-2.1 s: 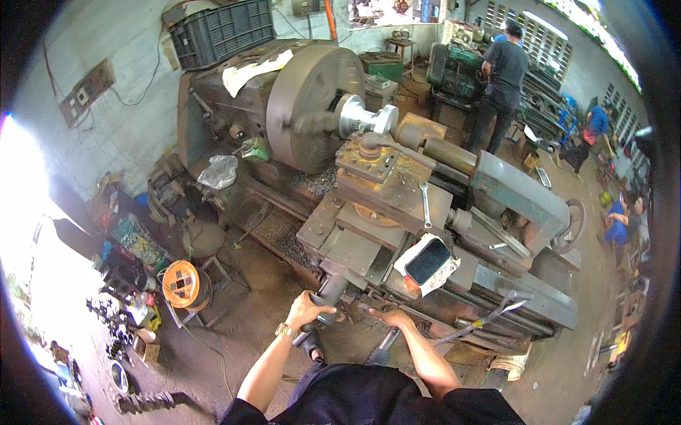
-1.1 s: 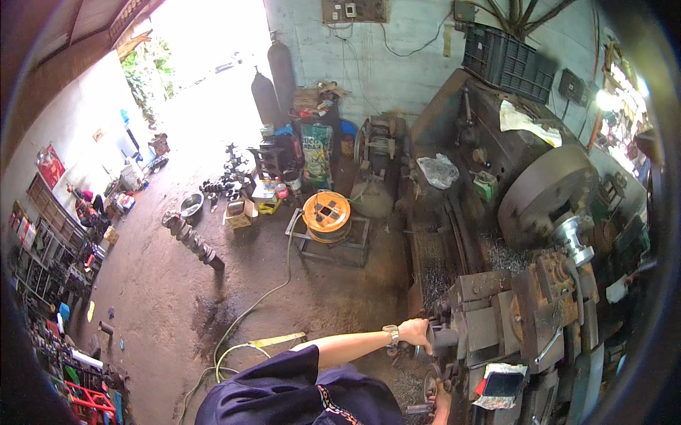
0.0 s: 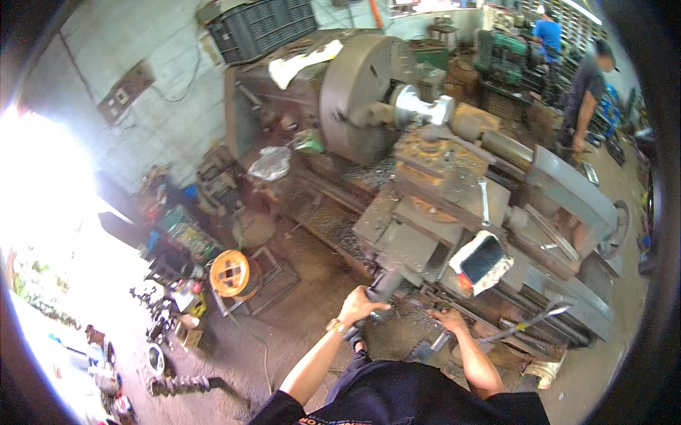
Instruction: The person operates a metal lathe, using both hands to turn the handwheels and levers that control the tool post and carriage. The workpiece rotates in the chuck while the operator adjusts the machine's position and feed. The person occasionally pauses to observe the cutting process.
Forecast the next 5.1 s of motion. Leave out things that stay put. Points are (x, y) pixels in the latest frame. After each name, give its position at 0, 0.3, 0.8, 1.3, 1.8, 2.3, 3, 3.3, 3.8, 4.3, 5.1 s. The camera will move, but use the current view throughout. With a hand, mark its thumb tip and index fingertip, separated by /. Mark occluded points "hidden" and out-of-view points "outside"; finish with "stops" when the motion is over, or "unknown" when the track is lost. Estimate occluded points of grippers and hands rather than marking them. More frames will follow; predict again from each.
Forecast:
cross-slide handwheel with round dial: (378, 303) (369, 304) (356, 309) (363, 306) (367, 307) (370, 306) (373, 306) (374, 305) (365, 304) (361, 304) (358, 305)
left hand: (388, 308)/(366, 293) (385, 308)/(365, 294) (374, 307)/(359, 290) (377, 310)/(357, 291) (379, 309)/(360, 292) (383, 309)/(362, 292) (385, 310)/(363, 294) (386, 309)/(364, 292) (378, 306)/(360, 292) (375, 305)/(360, 290) (368, 303)/(353, 283)
right hand: (429, 312)/(440, 319) (427, 314)/(441, 321) (423, 314)/(437, 312) (427, 318)/(433, 312) (429, 318)/(438, 321) (431, 319)/(438, 319) (434, 320)/(441, 316) (435, 318)/(446, 315) (416, 309)/(431, 308) (418, 312)/(429, 313) (420, 312)/(429, 315)

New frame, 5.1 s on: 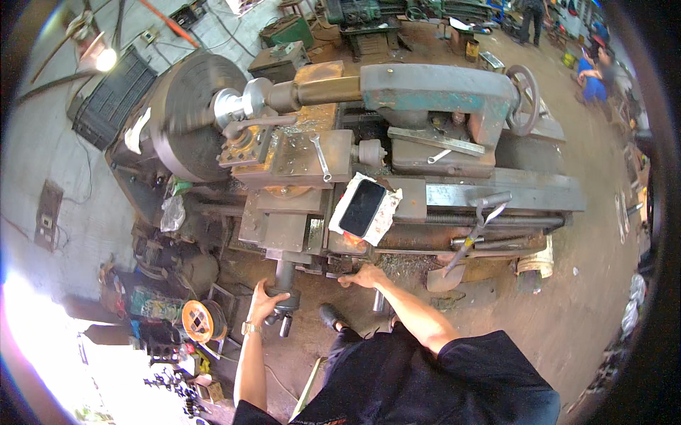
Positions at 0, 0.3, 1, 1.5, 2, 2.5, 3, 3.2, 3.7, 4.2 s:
cross-slide handwheel with round dial: (283, 300) (288, 299) (288, 299) (288, 299) (286, 300) (283, 301) (292, 307) (299, 296) (307, 282) (298, 298)
carriage handwheel with metal handle: (359, 279) (358, 280) (366, 278) (373, 277) (368, 278) (359, 282) (369, 281) (381, 274) (356, 264) (378, 277)
left hand: (286, 295)/(268, 283) (313, 248)/(314, 231) (345, 207)/(347, 201) (350, 225)/(339, 216) (283, 260)/(277, 246) (289, 312)/(276, 296) (302, 308)/(280, 296) (310, 303)/(287, 297) (315, 298)/(290, 286) (309, 303)/(284, 294)
right hand: (339, 281)/(359, 277) (340, 282)/(353, 284) (346, 280)/(360, 268) (350, 277)/(368, 278) (357, 281)/(372, 273) (351, 286)/(363, 278) (352, 284)/(371, 278) (363, 281)/(384, 274) (331, 284)/(350, 273) (357, 283)/(378, 271)

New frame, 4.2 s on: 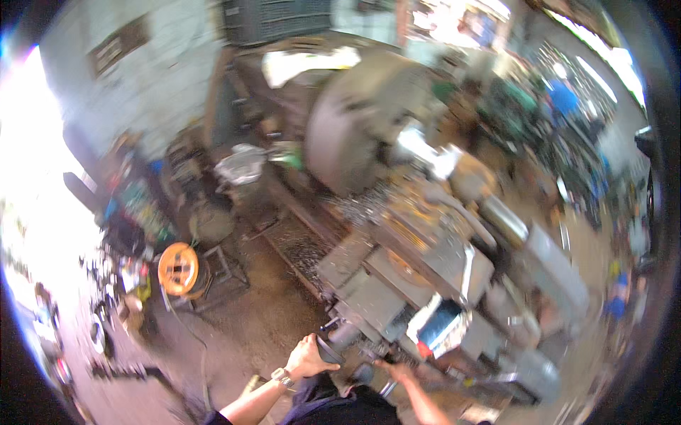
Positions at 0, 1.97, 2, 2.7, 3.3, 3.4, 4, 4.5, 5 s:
carriage handwheel with metal handle: (392, 369) (376, 363) (376, 363) (378, 362) (388, 367) stops
right hand: (375, 364)/(390, 361) (370, 368)/(376, 367) (370, 368)/(376, 367) (373, 366)/(379, 368) (383, 368)/(384, 365) (382, 367)/(385, 366) (376, 362)/(388, 360) (379, 361)/(385, 369) (378, 362)/(383, 368)

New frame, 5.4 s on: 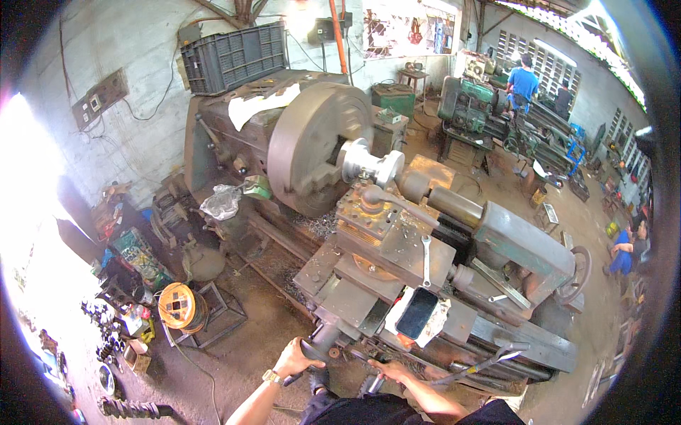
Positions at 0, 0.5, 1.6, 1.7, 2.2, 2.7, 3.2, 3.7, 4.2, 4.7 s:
left hand: (324, 365)/(299, 340) (321, 365)/(300, 343) (322, 368)/(298, 340) (325, 367)/(300, 340) (327, 368)/(303, 340) (326, 367)/(304, 341) (324, 367)/(298, 340) (388, 400)/(324, 369) outside/(417, 328) (326, 331)/(317, 303)

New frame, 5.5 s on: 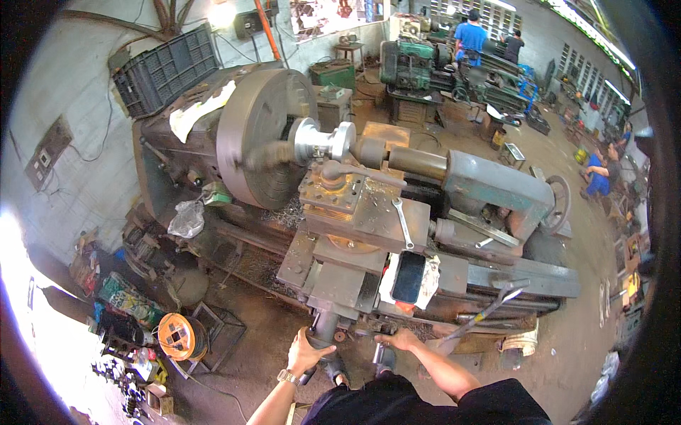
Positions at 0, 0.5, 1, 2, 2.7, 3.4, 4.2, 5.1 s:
cross-slide handwheel with round dial: (319, 342) (316, 346) (315, 349) (315, 347) (314, 347) (313, 341) (316, 339) (337, 342)
carriage handwheel with metal handle: (380, 336) (378, 338) (378, 339) (376, 339) (376, 338) (381, 338) (378, 336) (396, 339)
right hand: (377, 341)/(390, 341) (376, 342)/(389, 340) (377, 345)/(394, 349) (379, 345)/(394, 349) (383, 345)/(393, 344) (386, 342)/(392, 340) (388, 340)/(392, 338) (393, 337)/(396, 326)

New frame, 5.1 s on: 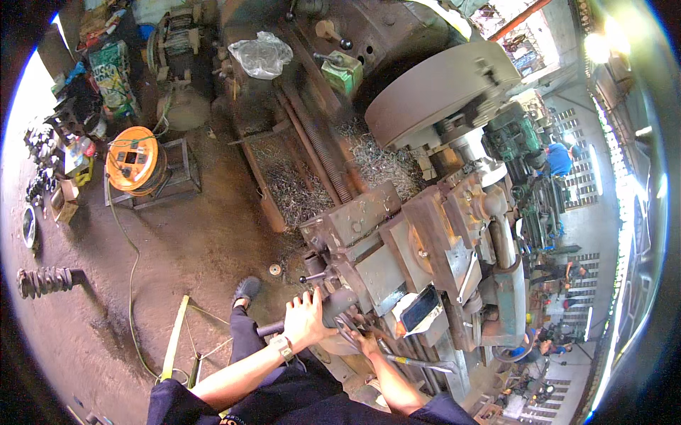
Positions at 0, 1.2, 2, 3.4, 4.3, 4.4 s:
cross-slide handwheel with round dial: (322, 314) (305, 313) (299, 308) (287, 301) (298, 306) (300, 308)
carriage handwheel with metal handle: (349, 334) (331, 326) (339, 323) (336, 316) stops
left hand: (335, 332)/(313, 289) (319, 328)/(300, 284) (311, 322)/(293, 277) (299, 311)/(287, 268) (312, 321)/(294, 274) (316, 323)/(296, 276)
right hand: (351, 332)/(355, 321) (335, 334)/(340, 332) (339, 335)/(334, 331) (338, 331)/(336, 335) (338, 334)/(336, 325) (337, 333)/(337, 323)

